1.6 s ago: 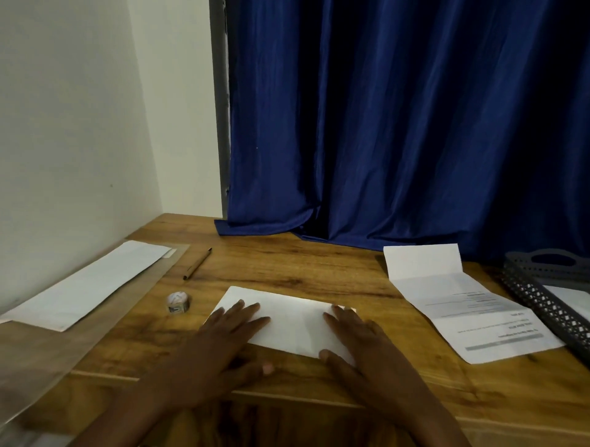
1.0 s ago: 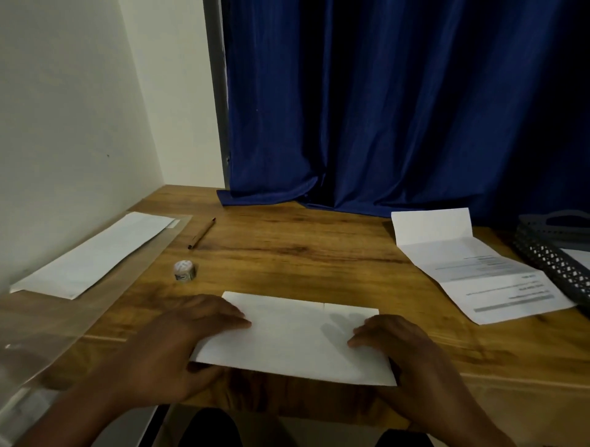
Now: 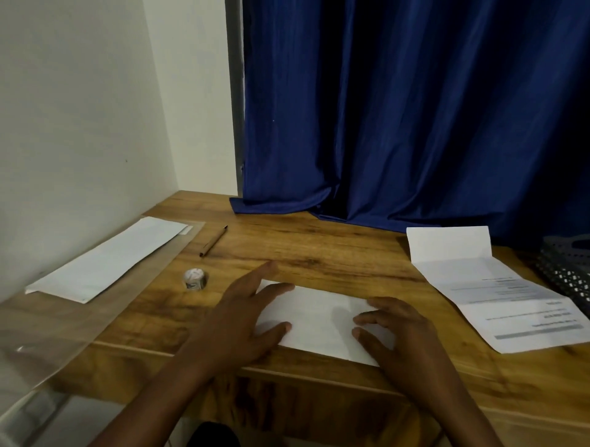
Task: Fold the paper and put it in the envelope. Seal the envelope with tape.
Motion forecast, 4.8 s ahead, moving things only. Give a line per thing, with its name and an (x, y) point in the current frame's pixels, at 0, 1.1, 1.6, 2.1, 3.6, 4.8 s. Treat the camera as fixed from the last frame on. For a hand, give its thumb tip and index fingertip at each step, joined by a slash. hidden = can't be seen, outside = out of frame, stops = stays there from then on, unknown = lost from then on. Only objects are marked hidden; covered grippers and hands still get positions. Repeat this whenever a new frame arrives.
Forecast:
white envelope: (318, 322) (305, 317) stops
small roll of printed tape: (195, 279) (322, 272) (337, 303) (340, 310) stops
stamp-like piece of tape: hidden hidden hidden hidden (356, 309) (375, 301)
left hand: (289, 327)/(293, 280) (320, 290)/(320, 253) (331, 317)/(332, 264) (341, 323)/(346, 281) (345, 321)/(349, 299) (346, 321)/(347, 294)
right hand: (354, 329)/(355, 314) (348, 324)/(343, 297) (352, 308)/(347, 290) (361, 318)/(357, 312) (366, 314)/(372, 311) (381, 304)/(376, 303)

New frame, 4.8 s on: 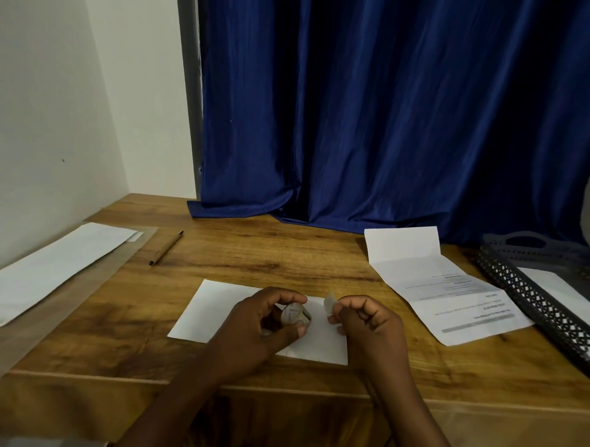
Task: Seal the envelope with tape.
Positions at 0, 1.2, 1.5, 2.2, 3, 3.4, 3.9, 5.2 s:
small roll of printed tape: (294, 316) (159, 286) stops
stamp-like piece of tape: (330, 304) (329, 309) (340, 307) (314, 310) (311, 311) (310, 314) stops
left hand: (302, 326)/(303, 298) (182, 289)/(166, 254) (289, 322)/(297, 290) (305, 346)/(308, 312) (306, 329)/(309, 293) (307, 331)/(314, 309) (307, 332)/(318, 309) (306, 333)/(311, 309)
right hand: (336, 306)/(331, 306) (333, 314)/(333, 309) (344, 306)/(344, 298) (322, 315)/(316, 309) (315, 324)/(318, 321) (313, 327)/(318, 321) (332, 316)/(320, 310) (328, 334)/(309, 323)

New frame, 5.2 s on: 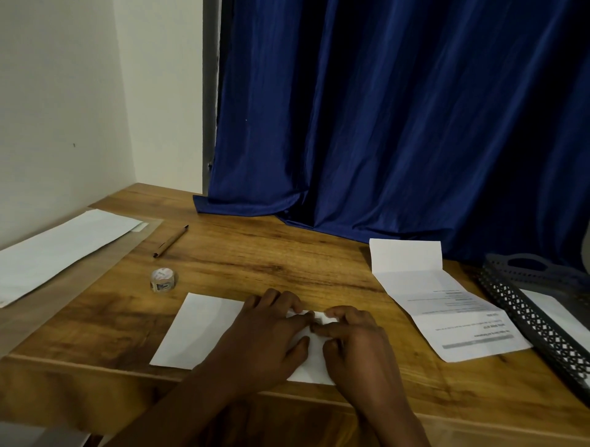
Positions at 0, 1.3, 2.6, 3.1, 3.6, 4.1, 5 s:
white envelope: (251, 337) (251, 337) (251, 337) (251, 337) (251, 337) (251, 337) (400, 335)
stamp-like piece of tape: (315, 323) (317, 325) (315, 324) (317, 326) (318, 326) (318, 326) (442, 341)
left hand: (310, 339)/(314, 314) (311, 338)/(315, 312) (311, 342)/(313, 332) (311, 341)/(312, 333) (313, 337)/(306, 296) (318, 342)/(300, 276) (321, 321)/(314, 274)
right hand: (330, 341)/(312, 329) (342, 339)/(320, 319) (337, 340)/(318, 328) (334, 337)/(316, 310) (341, 325)/(339, 297) (315, 295)/(302, 289) (388, 299)/(391, 301)

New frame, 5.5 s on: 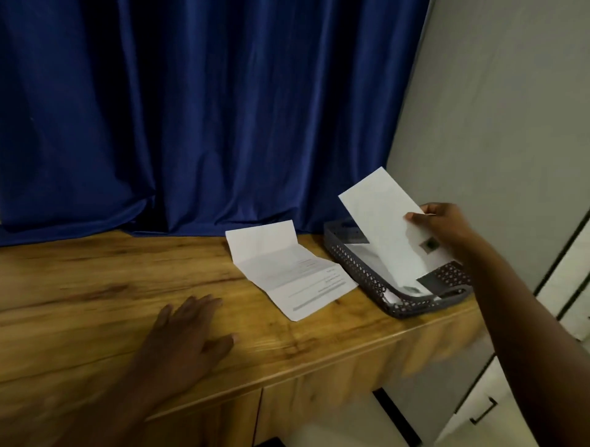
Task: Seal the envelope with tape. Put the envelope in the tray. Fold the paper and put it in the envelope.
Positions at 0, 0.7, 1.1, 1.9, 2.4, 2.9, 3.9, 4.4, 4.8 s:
white envelope: (396, 228) (375, 267) stops
stamp-like piece of tape: (430, 245) (416, 289) (416, 289) (416, 289) hidden hidden hidden hidden hidden
printed sheet of paper: (286, 270) (286, 270) (281, 268) (216, 282) (128, 339) (155, 335) (158, 338) (157, 339) (147, 345)
left hand: (237, 334)/(224, 294) (231, 336)/(225, 303) (234, 333)/(225, 300) (206, 345)/(220, 313) (124, 372)/(108, 314) (131, 388)/(125, 325) (129, 383)/(123, 321) (129, 379)/(122, 320) (64, 329)/(87, 306)
right hand: (408, 216)/(414, 222) (384, 233)/(387, 234) (255, 282)/(275, 259) (226, 331)/(214, 328) (196, 370)/(158, 368) (90, 350)/(91, 321) (138, 336)/(146, 302) (186, 309)/(200, 281) outside/(113, 346)

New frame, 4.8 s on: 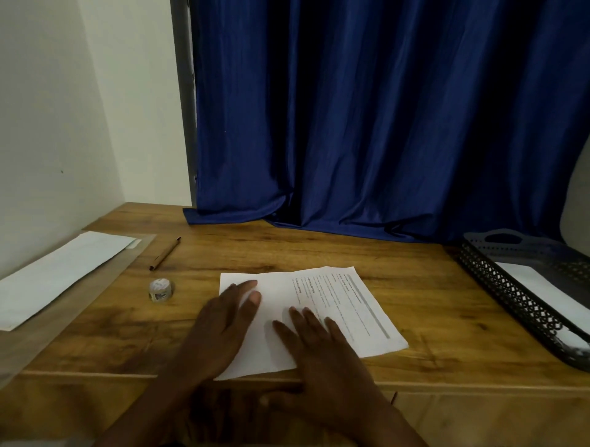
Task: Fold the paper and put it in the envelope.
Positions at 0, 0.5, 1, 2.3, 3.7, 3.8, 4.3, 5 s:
printed sheet of paper: (301, 320) (311, 322) (311, 301) (308, 310) (312, 304) (309, 297) (309, 327) (305, 326)
left hand: (253, 291)/(257, 277) (170, 262)/(209, 263) (257, 288)/(251, 267) (298, 334)/(298, 293) (262, 268)/(261, 253) (267, 265)/(267, 252) (280, 329)/(275, 313) (276, 319)/(287, 307)
right hand: (262, 393)/(275, 314) (324, 361)/(317, 326) (350, 296)/(351, 279) (303, 330)/(304, 295) (367, 279)/(360, 274) (352, 276)/(350, 270) (365, 335)/(340, 317) (326, 310)/(310, 291)

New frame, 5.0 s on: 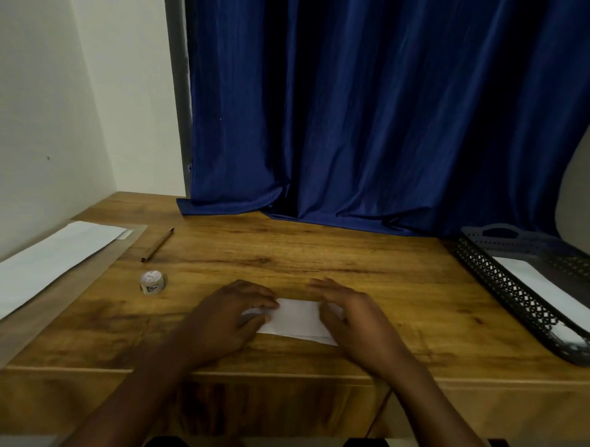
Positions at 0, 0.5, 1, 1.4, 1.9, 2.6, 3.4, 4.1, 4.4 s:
printed sheet of paper: (300, 320) (301, 317) (299, 318) (296, 318) (298, 320) (319, 306) (272, 310) (284, 307) (292, 311)
left hand: (270, 313)/(281, 301) (269, 317)/(280, 301) (273, 316)/(280, 282) (271, 317)/(280, 282) (271, 321)/(278, 288) (276, 301)/(255, 248) (258, 290)/(254, 300) (251, 291)/(257, 265) (143, 246)/(142, 228)
right hand: (322, 304)/(305, 285) (295, 326)/(307, 291) (301, 324)/(304, 290) (300, 324)/(308, 287) (328, 322)/(329, 296) (312, 286)/(318, 285) (287, 288)/(287, 307) (293, 291)/(298, 281) (298, 292)/(305, 276)

